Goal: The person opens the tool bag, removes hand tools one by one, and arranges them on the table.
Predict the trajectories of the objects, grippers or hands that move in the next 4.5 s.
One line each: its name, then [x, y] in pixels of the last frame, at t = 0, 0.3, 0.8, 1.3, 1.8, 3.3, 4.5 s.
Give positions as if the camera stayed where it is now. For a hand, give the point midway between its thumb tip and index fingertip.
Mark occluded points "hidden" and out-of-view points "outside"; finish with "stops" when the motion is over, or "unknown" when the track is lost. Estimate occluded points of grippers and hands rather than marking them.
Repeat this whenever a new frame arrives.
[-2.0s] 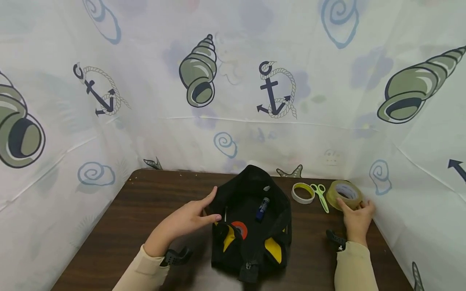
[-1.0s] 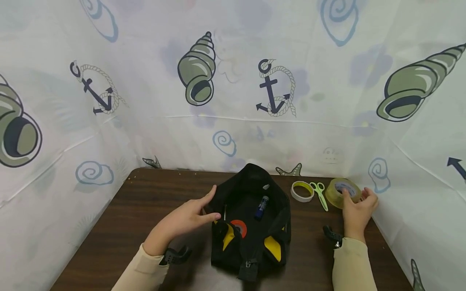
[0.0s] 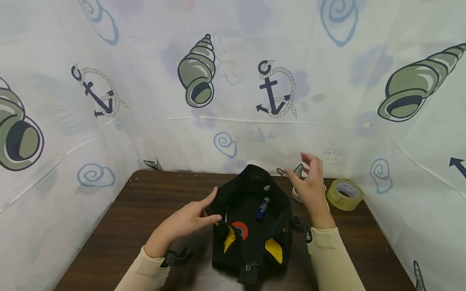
blue glue stick with white end: [263, 209] [263, 209] hidden hidden hidden [261, 190] [312, 212]
right hand: [287, 162] [265, 163] [237, 185] [243, 200] [248, 217] [256, 188] [306, 209]

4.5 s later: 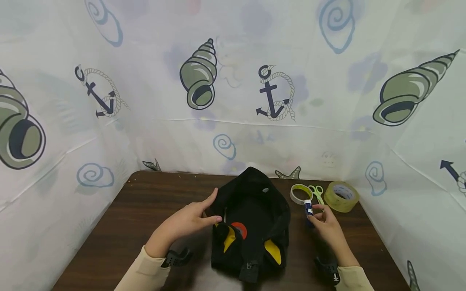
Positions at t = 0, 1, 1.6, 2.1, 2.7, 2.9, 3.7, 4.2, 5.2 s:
orange tape roll: [237, 231] [237, 231] [237, 231] [237, 231] [237, 231] [237, 231] [237, 231] [237, 231] [240, 219]
right hand: [304, 210] [298, 214] [312, 197] [269, 187] [235, 182] [229, 187] [229, 222] [231, 223] [236, 219]

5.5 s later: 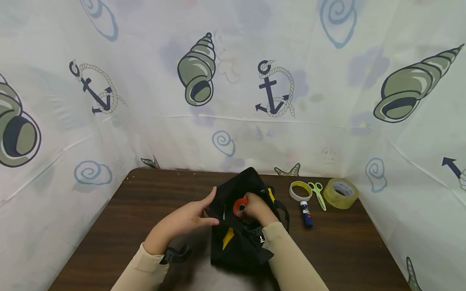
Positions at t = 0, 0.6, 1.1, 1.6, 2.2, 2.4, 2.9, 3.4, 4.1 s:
orange tape roll: [242, 207] [245, 196] [254, 190] [281, 191] [326, 211] [328, 217] [322, 219] stops
right hand: [236, 209] [240, 194] [254, 188] [283, 187] [327, 208] [329, 214] [320, 219] stops

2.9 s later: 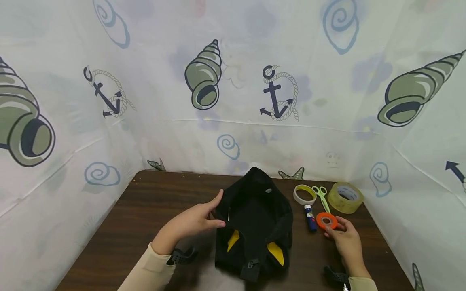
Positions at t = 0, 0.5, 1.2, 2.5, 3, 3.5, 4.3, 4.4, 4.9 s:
right hand: [324, 221] [322, 221] [323, 222] [241, 201] [233, 203] [229, 218] [230, 220] [231, 216] [233, 217]

